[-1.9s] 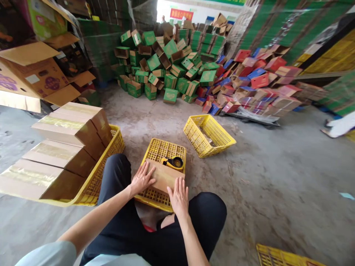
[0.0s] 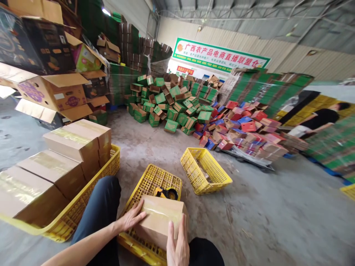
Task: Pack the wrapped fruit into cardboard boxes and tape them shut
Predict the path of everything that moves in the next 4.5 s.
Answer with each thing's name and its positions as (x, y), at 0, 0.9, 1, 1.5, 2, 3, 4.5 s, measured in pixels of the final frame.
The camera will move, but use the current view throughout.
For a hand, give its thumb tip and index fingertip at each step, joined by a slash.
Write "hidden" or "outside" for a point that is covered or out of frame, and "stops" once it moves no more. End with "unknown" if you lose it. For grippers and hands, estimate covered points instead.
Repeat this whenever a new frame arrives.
taped brown cardboard box: (160, 220) (154, 228) (155, 230) (152, 225) (148, 221) (153, 217) (152, 208)
left hand: (144, 212)/(143, 198) (149, 215)/(157, 205) (150, 215)/(158, 205) (151, 216)/(156, 200) (147, 210)/(151, 195) (150, 244)/(156, 221) (147, 235)/(152, 221)
right hand: (169, 226)/(182, 214) (137, 251)/(143, 231) (136, 258)/(144, 235) (153, 252)/(161, 231) (153, 239)/(162, 221) (160, 226)/(162, 208) (146, 229)/(150, 205)

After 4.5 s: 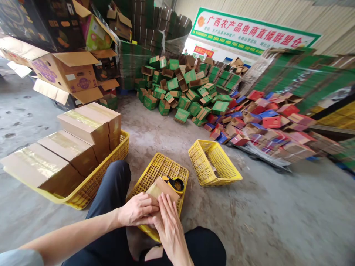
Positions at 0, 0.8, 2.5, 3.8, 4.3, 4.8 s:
taped brown cardboard box: (160, 199) (159, 201) (157, 197) (158, 192) (152, 189) (159, 194)
left hand: (154, 223)/(160, 210) (150, 222)/(156, 211) (142, 194)/(140, 180) (147, 197)/(146, 178) (148, 198)/(147, 179) (148, 199)/(149, 184)
right hand: (154, 217)/(159, 196) (157, 227)/(160, 210) unknown

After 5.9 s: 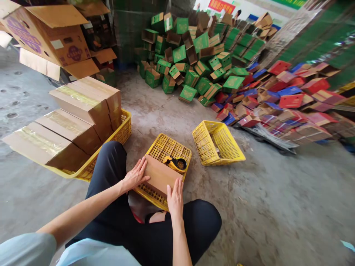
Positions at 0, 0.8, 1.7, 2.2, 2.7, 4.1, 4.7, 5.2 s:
taped brown cardboard box: (161, 176) (161, 176) (161, 178) (162, 180) (168, 190) (158, 181) stops
left hand: (150, 178)/(147, 162) (148, 186)/(149, 168) (147, 179)/(144, 164) (147, 167)/(144, 162) (153, 173)/(154, 167) (145, 184)/(150, 170) (144, 182)/(151, 171) (145, 180)/(152, 170)
right hand: (168, 186)/(177, 178) (165, 193)/(173, 185) (172, 191)/(177, 185) (174, 191)/(186, 185) (162, 199)/(174, 185) (165, 182)/(176, 170) (170, 168)/(169, 166) (172, 174)/(170, 169)

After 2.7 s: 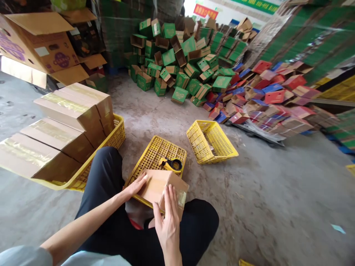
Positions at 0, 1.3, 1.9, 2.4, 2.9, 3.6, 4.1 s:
taped brown cardboard box: (163, 191) (152, 183) stops
left hand: (147, 176)/(148, 170) (138, 188)/(143, 174) (138, 186)/(144, 174) (138, 184)/(145, 173) (138, 185)/(144, 172) (139, 186)/(143, 172) (138, 186)/(143, 175)
right hand: (156, 202)/(168, 186) (159, 184)/(170, 171) (163, 170)/(162, 167) (165, 175)/(164, 171) (161, 183)/(169, 169) (162, 196)/(165, 180) (160, 196)/(170, 181)

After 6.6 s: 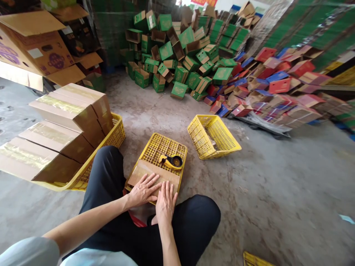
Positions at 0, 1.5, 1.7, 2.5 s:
left hand: (158, 201)/(162, 184) (137, 161)/(141, 170) unknown
right hand: (160, 192)/(162, 182) (175, 185)/(175, 177) (193, 186)/(181, 177) (182, 192)/(180, 182)

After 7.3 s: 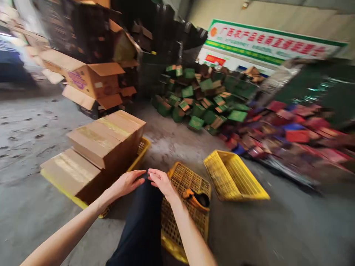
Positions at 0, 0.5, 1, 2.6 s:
left hand: (143, 179)/(147, 172) outside outside outside
right hand: (149, 173)/(147, 170) outside outside outside

